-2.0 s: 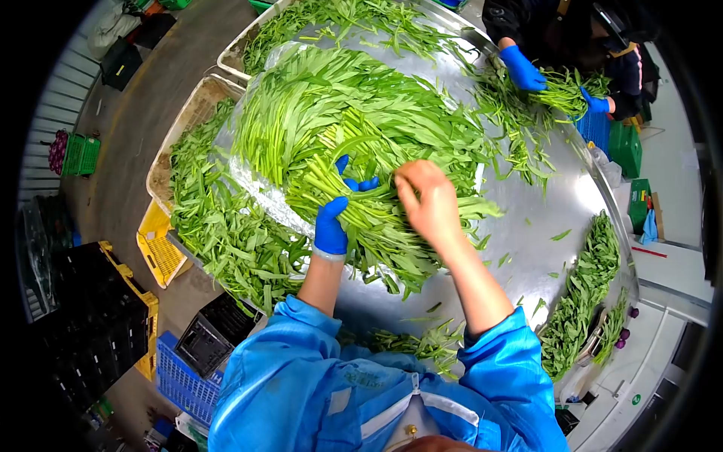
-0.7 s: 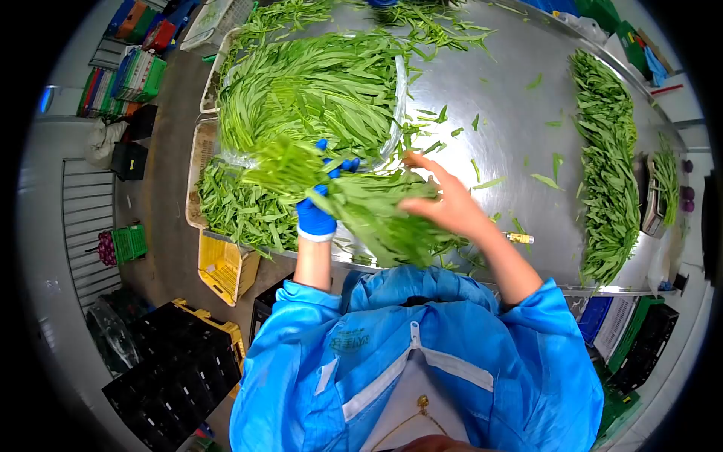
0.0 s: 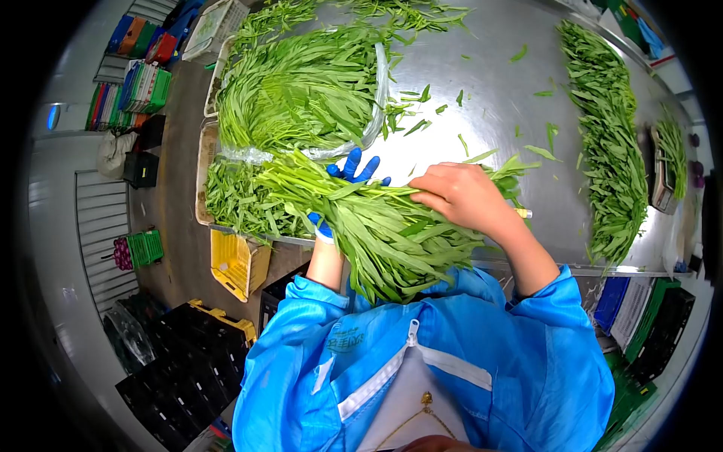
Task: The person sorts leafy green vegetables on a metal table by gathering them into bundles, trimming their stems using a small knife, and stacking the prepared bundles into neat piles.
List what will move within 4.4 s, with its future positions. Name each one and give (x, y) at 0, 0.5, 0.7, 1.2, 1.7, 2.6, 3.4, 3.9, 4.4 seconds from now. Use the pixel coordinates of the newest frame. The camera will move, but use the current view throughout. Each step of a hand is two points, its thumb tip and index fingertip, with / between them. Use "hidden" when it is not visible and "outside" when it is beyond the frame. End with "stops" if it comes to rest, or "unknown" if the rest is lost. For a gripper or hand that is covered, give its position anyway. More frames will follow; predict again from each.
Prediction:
bunch of leafy green vegetables: (373, 220) (378, 235) (389, 234) (409, 231) (369, 223) (404, 240) (472, 228) (436, 232) (422, 224)
small knife with pale yellow handle: (522, 214) (522, 214) (522, 214) (522, 214) (495, 209) (442, 202) (522, 219) stops
left hand: (312, 184)/(331, 167) (330, 185)/(365, 157) (351, 195)/(376, 175) (394, 193)/(402, 172) (385, 208)/(392, 182) (424, 223)/(426, 213) (439, 205)/(435, 178) (407, 186)/(414, 176) (390, 188)/(402, 168)
right hand: (419, 201)/(421, 188) (422, 211)/(423, 201) (407, 219)/(410, 207) (416, 197)/(423, 187) (510, 212)/(508, 202) (446, 222)/(450, 216) (530, 153)/(515, 137) (458, 291)/(446, 242) (444, 285)/(436, 245)

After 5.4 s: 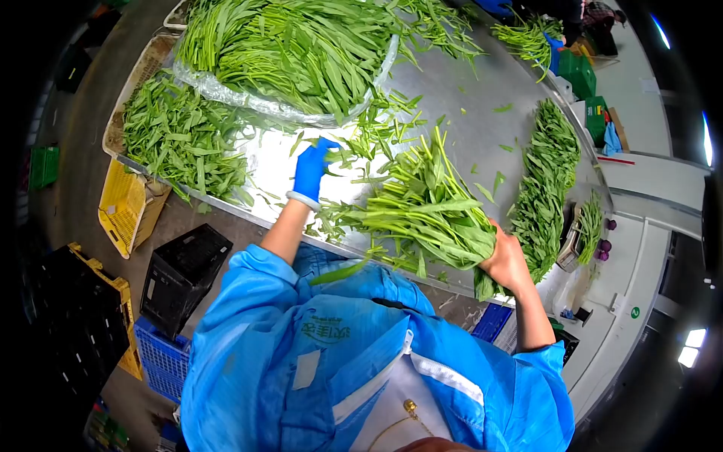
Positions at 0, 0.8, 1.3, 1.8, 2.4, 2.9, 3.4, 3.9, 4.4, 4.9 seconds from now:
bunch of leafy green vegetables: (435, 211) (419, 221) (422, 213) (423, 219) (427, 223) (439, 222) (439, 219) (438, 221) (449, 215) (437, 222)
left hand: (336, 152)/(345, 151) (405, 211)/(395, 198) (380, 187)/(383, 178) (355, 161)/(362, 149) (356, 140)/(359, 140) (356, 154)/(364, 142) (367, 161)/(366, 160) (338, 136)/(347, 139) (387, 191)/(392, 178) (398, 199)/(402, 190)
right hand: (478, 256)/(479, 221) (460, 263)/(459, 221) (462, 264)/(466, 234) (460, 270)/(466, 234) (470, 273)/(471, 232) (466, 275)/(464, 244) (463, 272)/(460, 240) (464, 269)/(461, 236) (470, 265)/(466, 232) (466, 279)/(464, 237)

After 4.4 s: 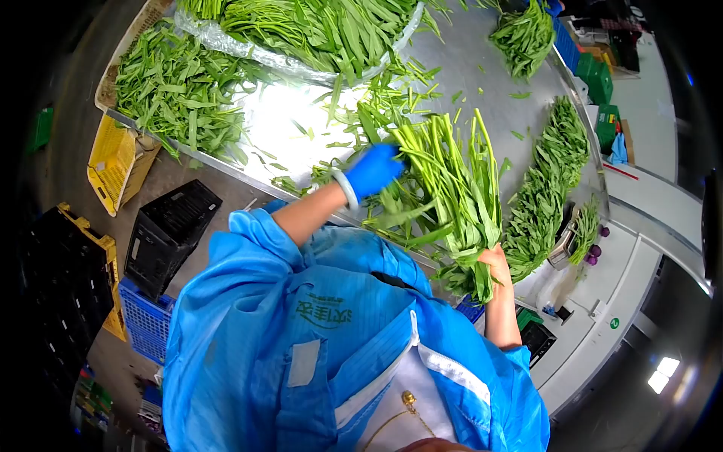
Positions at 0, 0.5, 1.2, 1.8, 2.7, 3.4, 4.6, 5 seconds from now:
bunch of leafy green vegetables: (458, 198) (447, 204) (434, 215) (438, 217) (439, 222) (442, 224) (410, 247) (409, 249)
left hand: (395, 163)/(402, 149) (411, 175)/(415, 165) (396, 210)/(380, 211) (339, 107)/(351, 108) (401, 188)/(418, 182) (417, 187)/(420, 177) (388, 200)/(390, 185) (389, 214)/(383, 214)
right hand: (473, 254)/(473, 218) (468, 268)/(470, 223) (458, 280)/(455, 238) (462, 279)/(464, 233) (462, 281)/(462, 237) (458, 279)/(454, 243) (440, 294)/(442, 255) (438, 293)/(442, 259)

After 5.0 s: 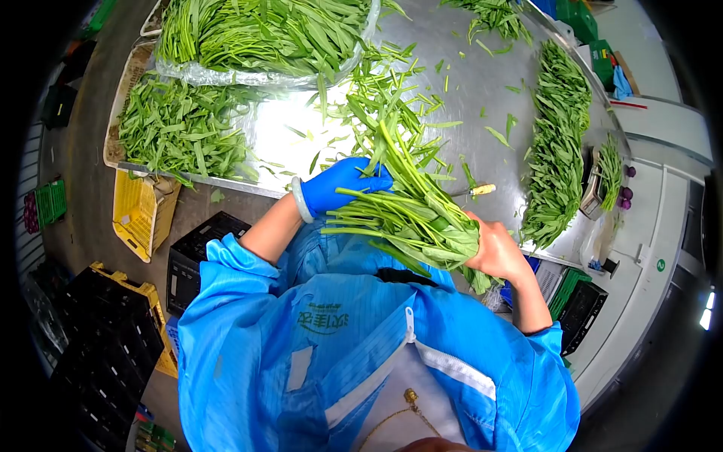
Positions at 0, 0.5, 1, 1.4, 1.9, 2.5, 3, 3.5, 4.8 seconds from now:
bunch of leafy green vegetables: (420, 215) (433, 203) (439, 191) (437, 187) (438, 195) (454, 183) (476, 170) (480, 166) (456, 171)
left hand: (389, 184)/(386, 187) (303, 120)/(321, 131) (295, 105)/(309, 101) (370, 141)/(380, 123) (395, 147)/(403, 137) (338, 92)/(342, 87) (405, 159)/(399, 144) (384, 115)/(381, 93) (423, 145)/(419, 148)
right hand: (462, 255)/(458, 218) (476, 261)/(472, 224) (472, 250)/(470, 202) (468, 240)/(461, 201) (466, 242)/(454, 210) (492, 223)/(469, 201) (501, 207)/(481, 200) (503, 209)/(481, 196) (477, 239)/(471, 192)

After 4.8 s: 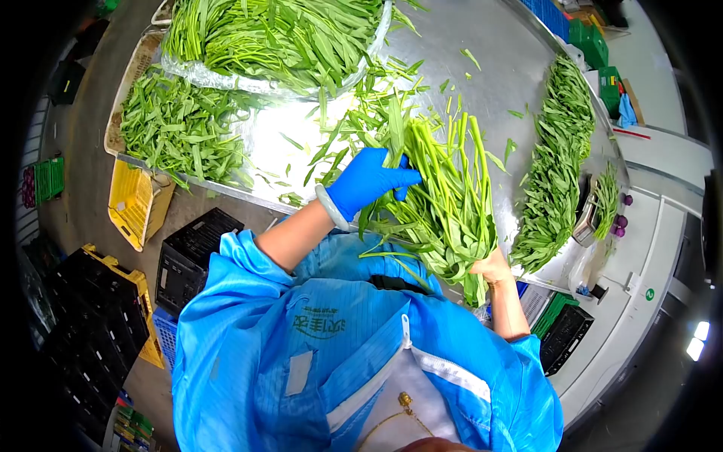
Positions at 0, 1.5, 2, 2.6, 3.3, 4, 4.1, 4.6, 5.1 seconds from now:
bunch of leafy green vegetables: (446, 203) (428, 214) (417, 216) (412, 224) (411, 228) (417, 232) (420, 230) (427, 215) (442, 213)
left hand: (415, 178)/(411, 179) (313, 120)/(324, 117) (354, 147)/(354, 149) (397, 182)/(403, 180) (390, 185)/(399, 173) (385, 207)/(391, 192) (375, 205)/(376, 191) (349, 138)/(360, 138) (347, 144)/(339, 125)
right hand: (461, 270)/(460, 222) (486, 251)/(472, 223) (477, 255)/(458, 227) (471, 255)/(453, 227) (472, 253)/(455, 223) (475, 263)/(461, 231) (476, 264)/(462, 231) (466, 262)/(473, 229) (467, 266)/(466, 238)

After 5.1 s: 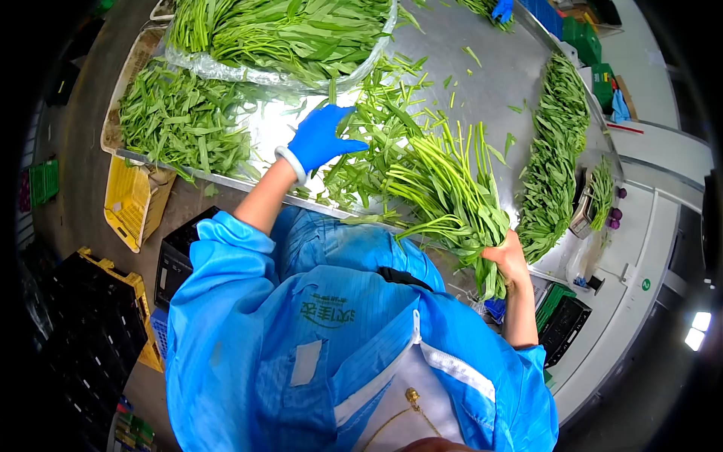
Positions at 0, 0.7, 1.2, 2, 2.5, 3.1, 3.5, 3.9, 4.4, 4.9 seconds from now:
bunch of leafy green vegetables: (454, 201) (447, 189) (463, 184) (468, 180) (473, 165) (425, 162) (423, 184) (428, 210) (442, 226) (438, 227)
left hand: (364, 134)/(355, 115) (374, 130)/(371, 110) (357, 138)/(343, 110) (316, 114)/(312, 93) (436, 167)/(448, 153) (424, 130)/(436, 117) (439, 194)/(445, 187) (435, 194)/(438, 191) (449, 209)/(453, 216) (455, 226)/(453, 222)
right hand: (480, 251)/(477, 225) (478, 233)/(474, 204) (483, 223)/(478, 201) (484, 213)/(473, 200) (485, 206)/(482, 184) (447, 233)/(465, 174) (488, 158)/(484, 141) (478, 217)/(470, 199) (502, 223)/(504, 218) (525, 209)/(536, 196)

